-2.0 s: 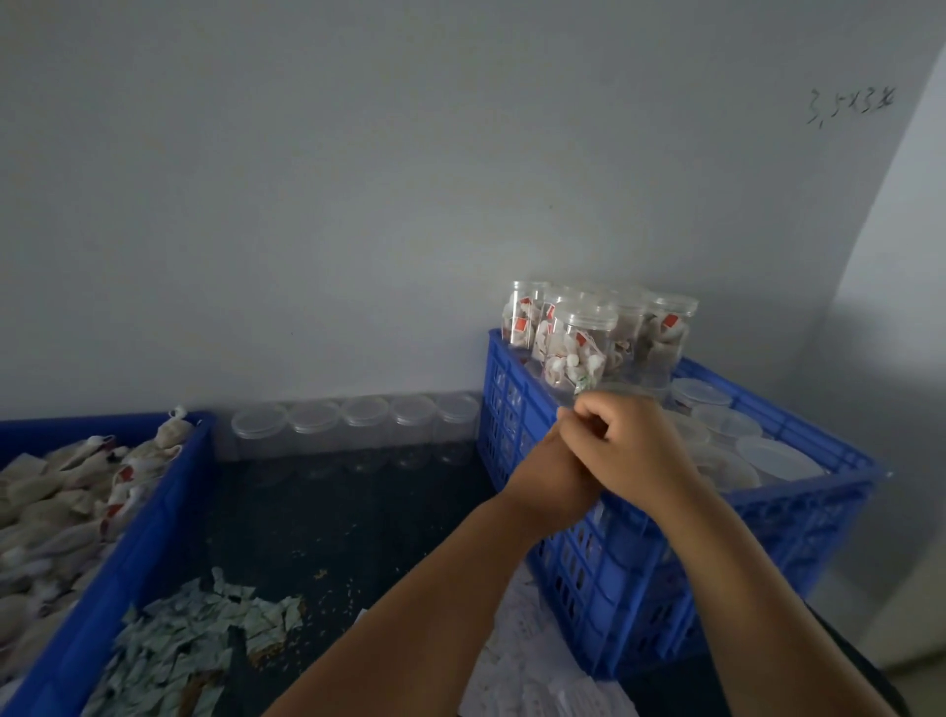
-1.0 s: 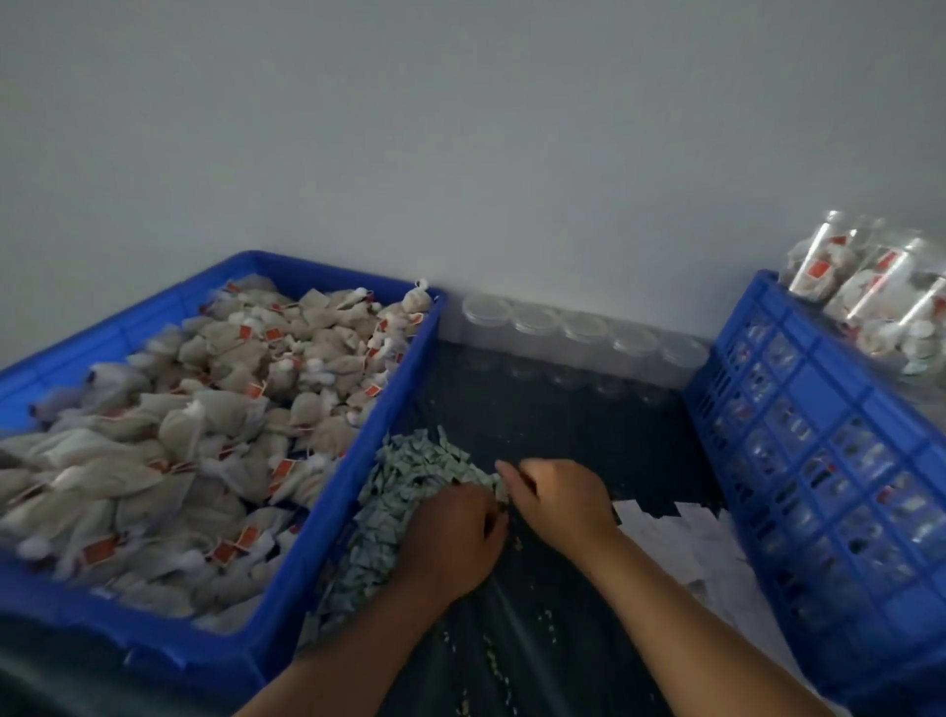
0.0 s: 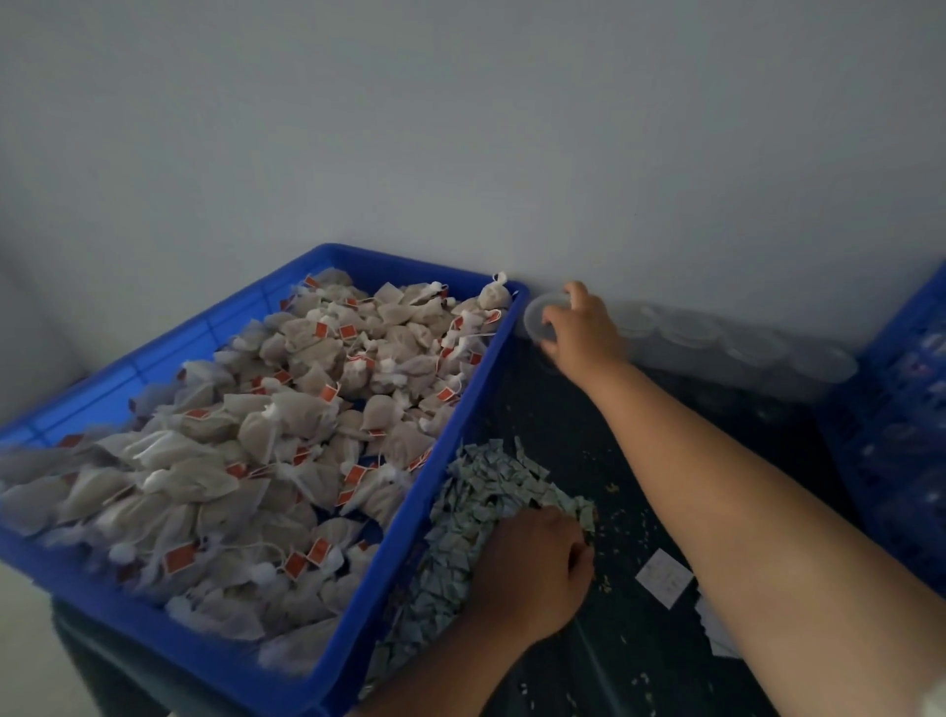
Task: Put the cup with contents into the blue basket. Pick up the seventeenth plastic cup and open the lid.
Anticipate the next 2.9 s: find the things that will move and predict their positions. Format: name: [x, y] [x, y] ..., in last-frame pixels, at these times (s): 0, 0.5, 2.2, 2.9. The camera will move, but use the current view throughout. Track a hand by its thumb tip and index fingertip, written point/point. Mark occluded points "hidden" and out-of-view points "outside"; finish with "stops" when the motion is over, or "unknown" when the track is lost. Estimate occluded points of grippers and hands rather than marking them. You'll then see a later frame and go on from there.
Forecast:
clear plastic cup: [545, 331] [545, 328] [617, 590] [625, 595]
round translucent plastic lid: [550, 313] [557, 310] [639, 582] [648, 589]
left hand: [589, 543]/[574, 559] [586, 540]/[570, 563] [673, 697]/[654, 576] [687, 688]/[673, 563]
right hand: [544, 341]/[553, 324] [537, 346]/[562, 279] [611, 622]/[630, 547] [629, 698]/[633, 525]

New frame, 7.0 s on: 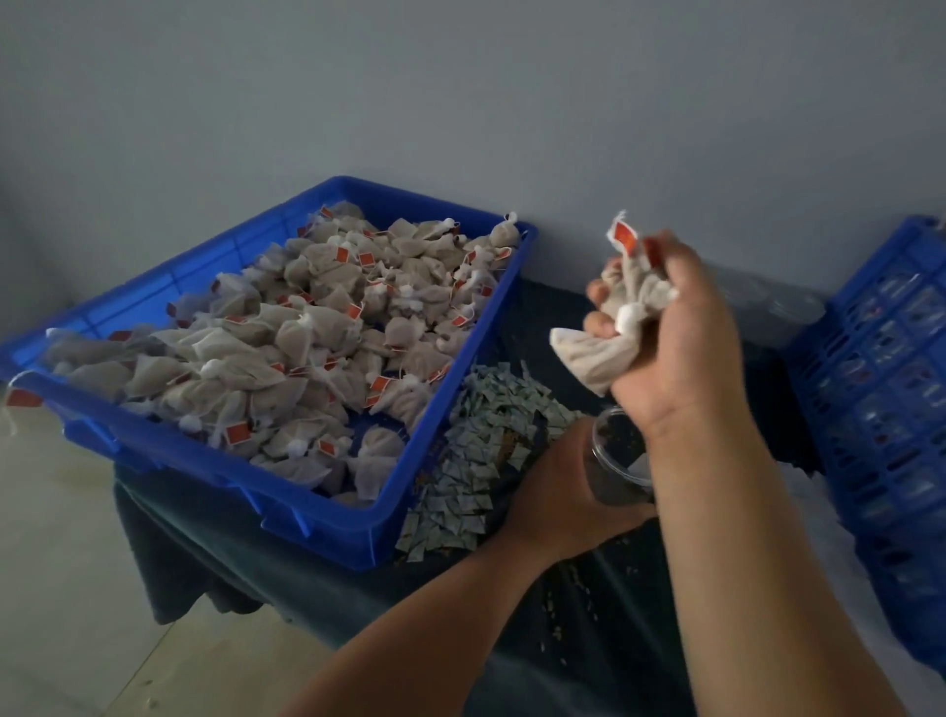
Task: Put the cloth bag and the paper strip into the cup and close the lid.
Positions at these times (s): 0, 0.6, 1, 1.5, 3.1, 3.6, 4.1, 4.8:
bunch of cloth bags with red tags: [618, 318] [684, 393] [727, 412] [675, 420] hidden [621, 476] [620, 485] hidden
bunch of cloth bags with red tags: hidden hidden hidden hidden hidden [350, 410] [680, 414] [703, 403]
right hand: [643, 239]/[615, 253] [682, 363]/[681, 389] [741, 364]/[729, 382] [689, 381]/[682, 388] [367, 466]/[383, 455] [347, 387]/[348, 364] [700, 387]/[673, 387] [692, 388]/[716, 340]

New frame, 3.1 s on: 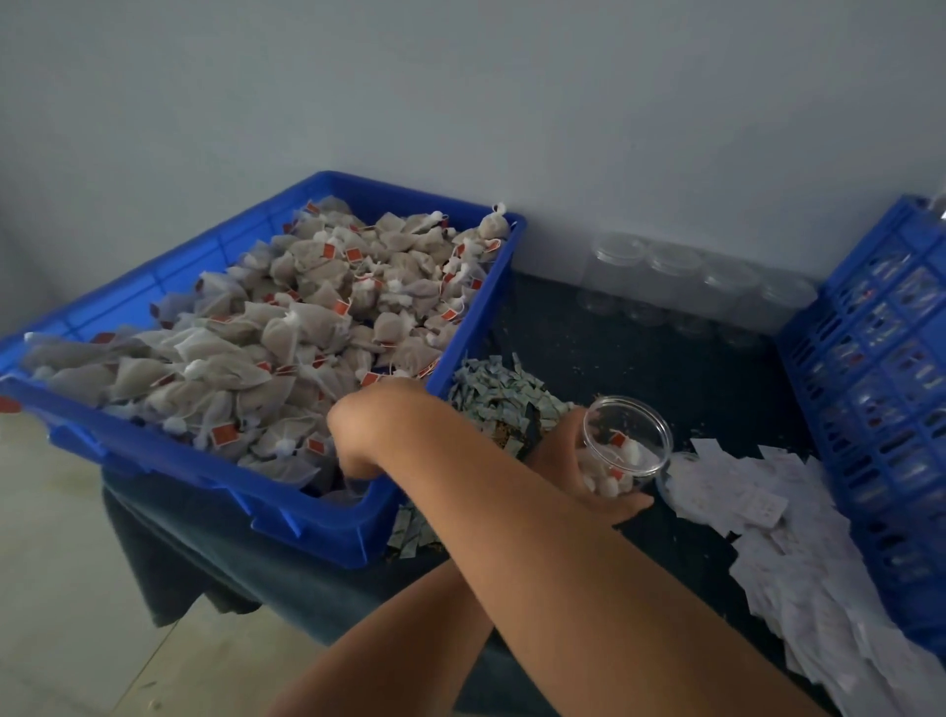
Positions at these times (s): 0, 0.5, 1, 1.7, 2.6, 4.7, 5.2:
bunch of cloth bags with red tags: hidden [335, 407] [667, 402] [692, 390] [620, 451] hidden hidden
small green sachet: hidden hidden hidden hidden hidden [438, 474] [484, 426]
right hand: [355, 464]/[372, 452] [330, 384]/[332, 361] [686, 374]/[659, 376] [680, 376]/[704, 326] [301, 462]/[286, 412] [436, 492]/[441, 480] [495, 437]/[489, 440]

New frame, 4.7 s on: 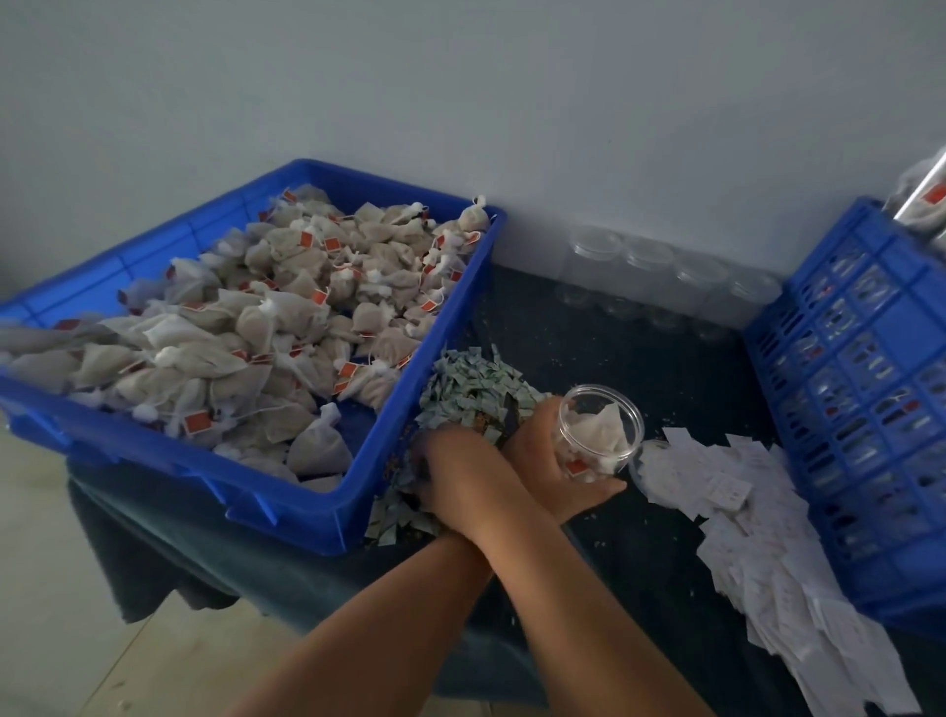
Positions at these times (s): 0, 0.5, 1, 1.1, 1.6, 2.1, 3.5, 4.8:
round translucent plastic lid: [656, 470] [656, 470] [656, 470] [656, 470] [656, 470] [656, 470] [656, 470] [752, 429]
small green sachet: [417, 463] [462, 412] [588, 435] [585, 434] hidden hidden hidden hidden
white paper slip: hidden hidden hidden hidden hidden [730, 504] [667, 395] [586, 434]
right hand: [415, 480]/[420, 469] [472, 423]/[467, 426] [667, 387]/[671, 429] [702, 400]/[700, 434] [739, 495]/[738, 494] [700, 496]/[720, 488] [667, 401]/[654, 433] [824, 436]/[817, 418]

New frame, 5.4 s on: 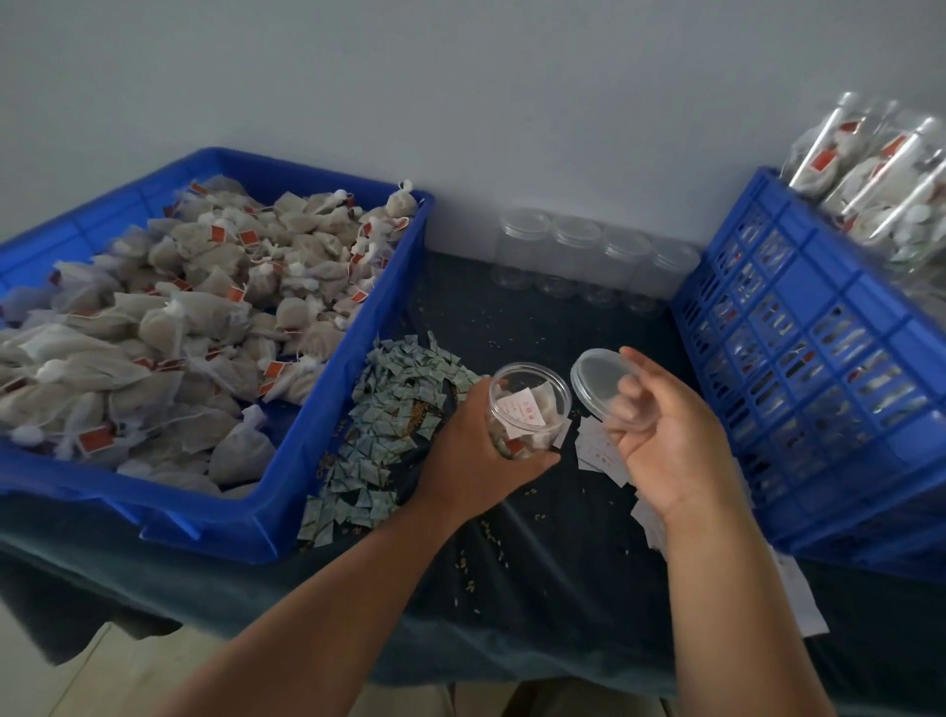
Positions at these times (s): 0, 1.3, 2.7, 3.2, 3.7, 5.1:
clear plastic cup: [526, 412] [520, 413] [525, 418] [524, 419] [528, 419] outside
round translucent plastic lid: [613, 389] [522, 395] [527, 400] [525, 404] [538, 406] outside
white paper slip: [519, 411] [520, 407] [523, 414] [523, 414] [532, 419] outside
left hand: [558, 458]/[511, 384] [556, 456]/[516, 384] [556, 459]/[521, 391] [556, 463]/[526, 390] [555, 469]/[547, 393] outside
right hand: [630, 374]/[618, 357] [508, 437]/[500, 362] [535, 459]/[482, 359] [507, 448]/[503, 389] [486, 437]/[550, 363] outside

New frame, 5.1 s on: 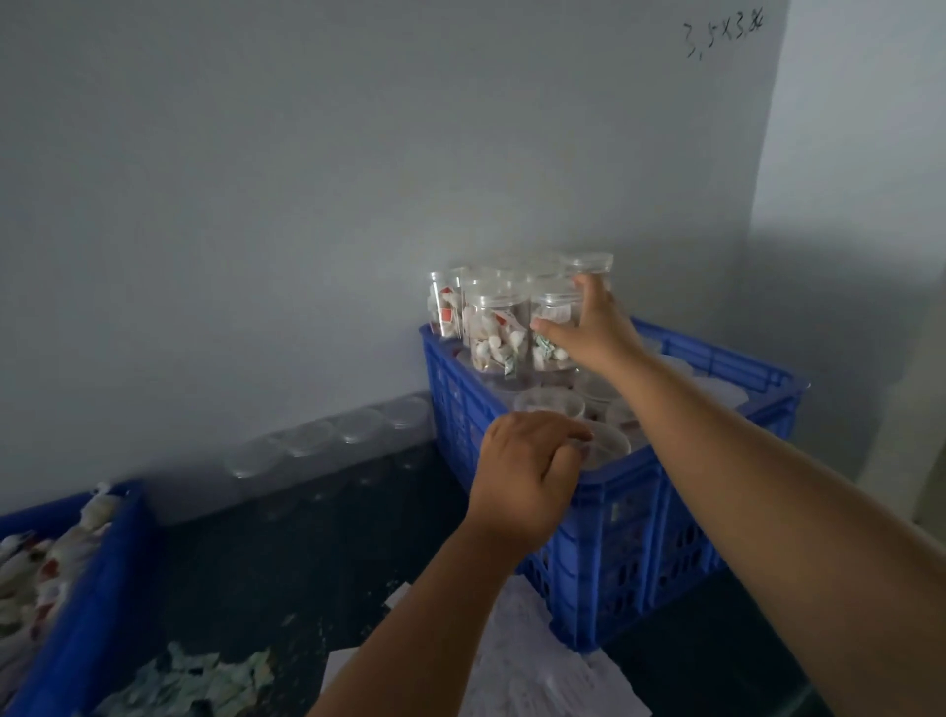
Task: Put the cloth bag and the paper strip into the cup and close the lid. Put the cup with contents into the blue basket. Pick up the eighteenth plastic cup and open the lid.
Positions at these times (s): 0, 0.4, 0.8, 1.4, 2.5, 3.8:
clear plastic cup with lid: [257, 473] [257, 473] [257, 473] [257, 473] [257, 473] [182, 548]
left hand: [566, 437]/[588, 442] [568, 438]/[589, 441] [560, 424]/[577, 437] [308, 666]/[291, 711] [303, 698]/outside [301, 698]/outside
right hand: [531, 322]/[572, 276] [541, 349]/[595, 273] [511, 390]/[544, 417] [504, 414]/[548, 447] [222, 532]/[218, 462] [187, 609]/[185, 521]

